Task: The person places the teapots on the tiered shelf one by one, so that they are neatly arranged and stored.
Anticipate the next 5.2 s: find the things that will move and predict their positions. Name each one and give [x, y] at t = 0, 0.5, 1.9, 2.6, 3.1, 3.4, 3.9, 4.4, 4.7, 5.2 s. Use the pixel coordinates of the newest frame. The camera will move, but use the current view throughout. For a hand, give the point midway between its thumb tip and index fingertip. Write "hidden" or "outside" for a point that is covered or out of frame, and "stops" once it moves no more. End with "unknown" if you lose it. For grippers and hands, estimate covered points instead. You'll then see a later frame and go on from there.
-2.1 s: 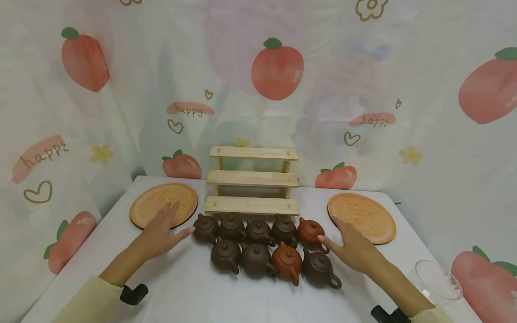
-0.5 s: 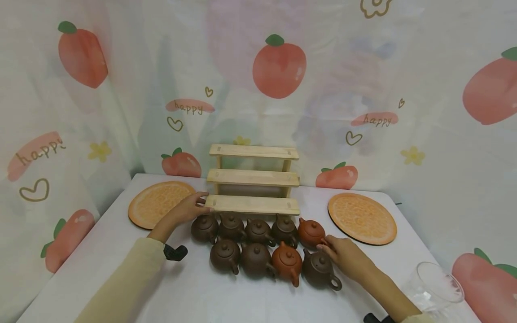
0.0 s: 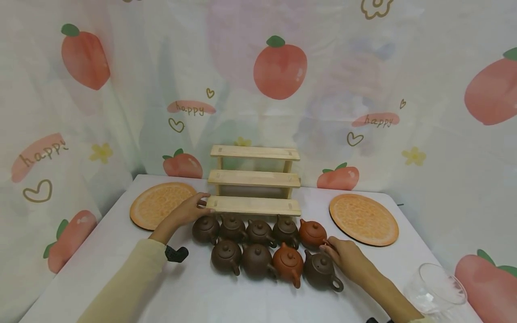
small red clay teapot: [313, 234] [313, 231] [308, 193] [299, 163] [297, 152] [293, 147] [289, 147] stops
right hand: [332, 248] [333, 246] [328, 209] [318, 177] [314, 165] [310, 160] [305, 158] stops

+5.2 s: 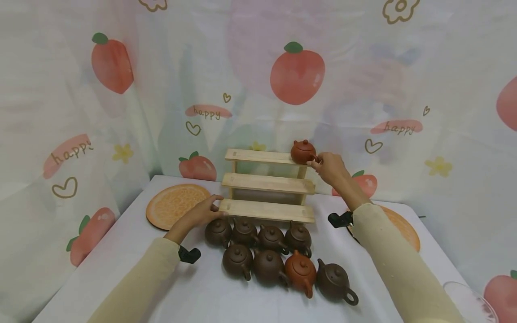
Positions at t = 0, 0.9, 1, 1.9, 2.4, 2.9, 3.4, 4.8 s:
dark brown clay teapot: [333, 281] [333, 281] [333, 281] [332, 281] [333, 281] [334, 278] [337, 261] [297, 187]
right hand: [320, 166] [341, 221] [344, 232] [353, 297] [352, 299] [354, 296] [359, 283] [315, 202]

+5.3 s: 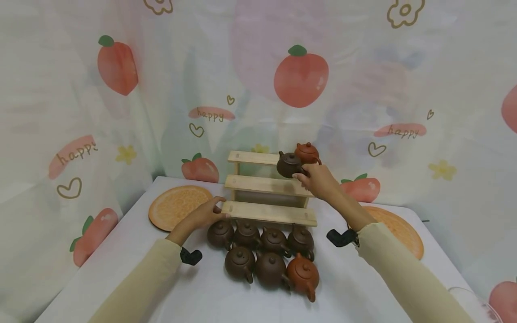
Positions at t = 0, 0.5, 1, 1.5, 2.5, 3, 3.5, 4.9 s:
dark brown clay teapot: [289, 165] [284, 152] [278, 150] stops
right hand: [307, 180] [300, 165] [291, 157] [291, 161] [299, 180] [318, 226] [317, 258] [323, 254]

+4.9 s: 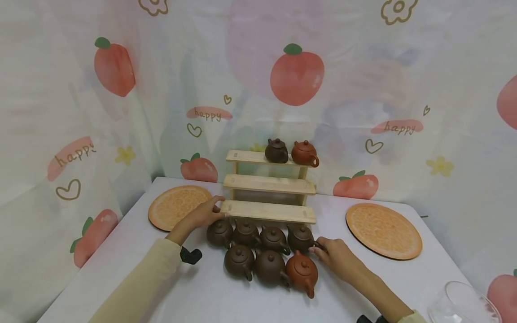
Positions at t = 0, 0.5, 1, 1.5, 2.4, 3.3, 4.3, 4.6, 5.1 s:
dark brown clay teapot: [301, 238] [300, 231] [293, 217] [279, 198] [254, 156] [247, 147] stops
right hand: [322, 251] [321, 245] [313, 231] [300, 211] [272, 169] [261, 157] [265, 167] [277, 179] [305, 233]

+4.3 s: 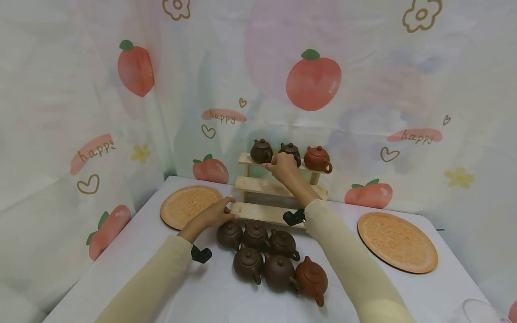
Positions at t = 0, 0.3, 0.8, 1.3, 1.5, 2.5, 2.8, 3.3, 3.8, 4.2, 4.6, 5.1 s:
red clay teapot: [311, 279] [311, 279] [311, 279] [311, 279] [312, 278] [315, 274] [318, 269] [323, 243] [328, 207] [324, 191] [319, 185] [317, 187]
right hand: [277, 170] [289, 184] [317, 239] [330, 309] [330, 308] [337, 291] [340, 285] [345, 260] [346, 225] [342, 206] [336, 199] [333, 199]

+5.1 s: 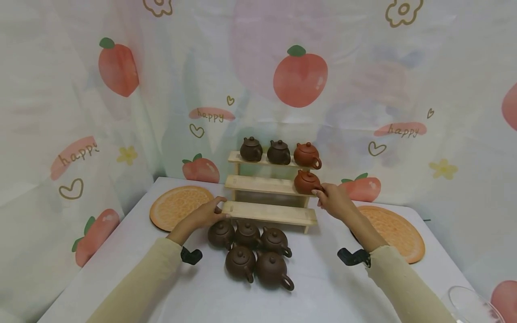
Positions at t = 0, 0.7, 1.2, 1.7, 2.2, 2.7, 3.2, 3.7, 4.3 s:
dark brown clay teapot: [275, 240] [275, 240] [275, 240] [275, 240] [274, 240] [274, 240] [276, 236] [276, 226] [281, 193]
right hand: [323, 195] [326, 202] [306, 240] [295, 255] [295, 254] [295, 253] [296, 248] [298, 240] [300, 208]

